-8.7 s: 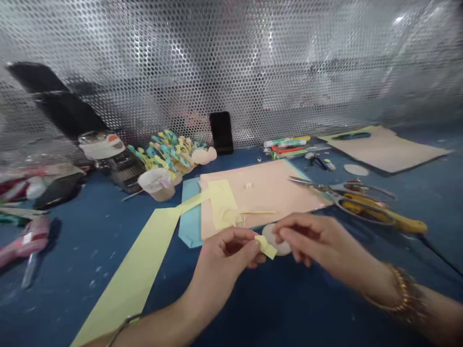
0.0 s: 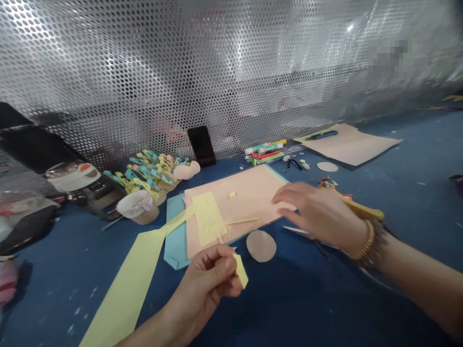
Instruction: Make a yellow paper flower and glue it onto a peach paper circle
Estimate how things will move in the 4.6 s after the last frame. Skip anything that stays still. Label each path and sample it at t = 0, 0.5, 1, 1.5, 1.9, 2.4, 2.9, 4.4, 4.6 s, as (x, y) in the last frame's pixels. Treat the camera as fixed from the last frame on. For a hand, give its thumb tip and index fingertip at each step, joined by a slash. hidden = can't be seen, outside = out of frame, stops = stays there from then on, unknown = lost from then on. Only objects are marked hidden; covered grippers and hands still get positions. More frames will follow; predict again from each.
small folded yellow paper piece: (240, 271) (244, 261) (248, 258) (243, 256) (245, 261) stops
left hand: (237, 258)/(232, 261) (241, 254)/(240, 260) (242, 257)/(246, 257) (239, 251)/(242, 257) (242, 257)/(244, 262) (244, 263)/(249, 249) (245, 263)/(250, 250) (248, 269)/(251, 251) (247, 272)/(251, 250)
right hand: (283, 210)/(276, 211) (246, 271)/(250, 271) (247, 264)/(254, 268) (245, 259)/(246, 256) (245, 270)/(248, 267) (245, 264)/(247, 267) (247, 265)/(248, 267) (249, 264)/(250, 270) (249, 263)/(250, 270)

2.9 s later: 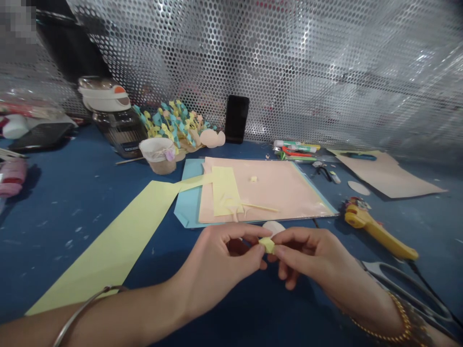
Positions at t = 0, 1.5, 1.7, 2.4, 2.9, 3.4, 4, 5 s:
small folded yellow paper piece: (267, 245) (267, 245) (266, 245) (264, 241) (265, 238) (266, 233) (249, 208) (252, 211)
left hand: (270, 246)/(275, 236) (268, 253)/(274, 237) (266, 256)/(273, 236) (265, 250)/(272, 232) (266, 247)/(271, 228) (268, 243)/(273, 226) (249, 207)/(247, 203) (250, 215)/(255, 204)
right hand: (270, 249)/(265, 251) (269, 249)/(267, 256) (268, 248)/(267, 255) (270, 246)/(267, 257) (268, 249)/(269, 255) (266, 245)/(267, 250) (255, 208)/(250, 208) (256, 214)/(254, 216)

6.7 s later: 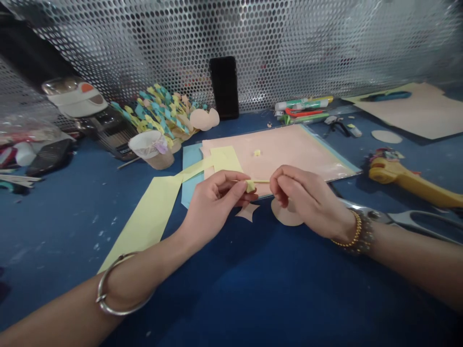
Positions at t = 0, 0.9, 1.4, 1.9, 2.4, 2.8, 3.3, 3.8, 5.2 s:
left hand: (249, 183)/(250, 182) (255, 191)/(258, 186) (255, 192)/(262, 186) (255, 193)/(256, 181) (252, 191)/(255, 181) (255, 193)/(256, 189) (259, 199)/(256, 184) (257, 196)/(253, 184) (253, 191)/(257, 183)
right hand: (276, 178)/(273, 196) (265, 193)/(256, 196) (265, 194)/(257, 196) (264, 194)/(259, 194) (265, 189)/(259, 188) (265, 192)/(261, 194) (265, 188)/(261, 190) (266, 188)/(256, 187) (266, 188)/(261, 191)

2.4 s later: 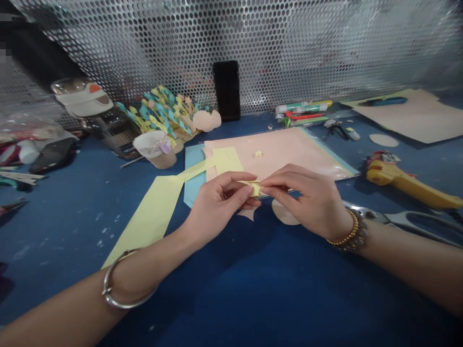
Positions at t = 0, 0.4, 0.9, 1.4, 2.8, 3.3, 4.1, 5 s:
left hand: (254, 190)/(257, 181) (257, 192)/(258, 188) (261, 197)/(258, 183) (259, 194)/(255, 183) (255, 190)/(259, 182) (258, 193)/(252, 179) (259, 193)/(259, 180) (256, 191)/(257, 186)

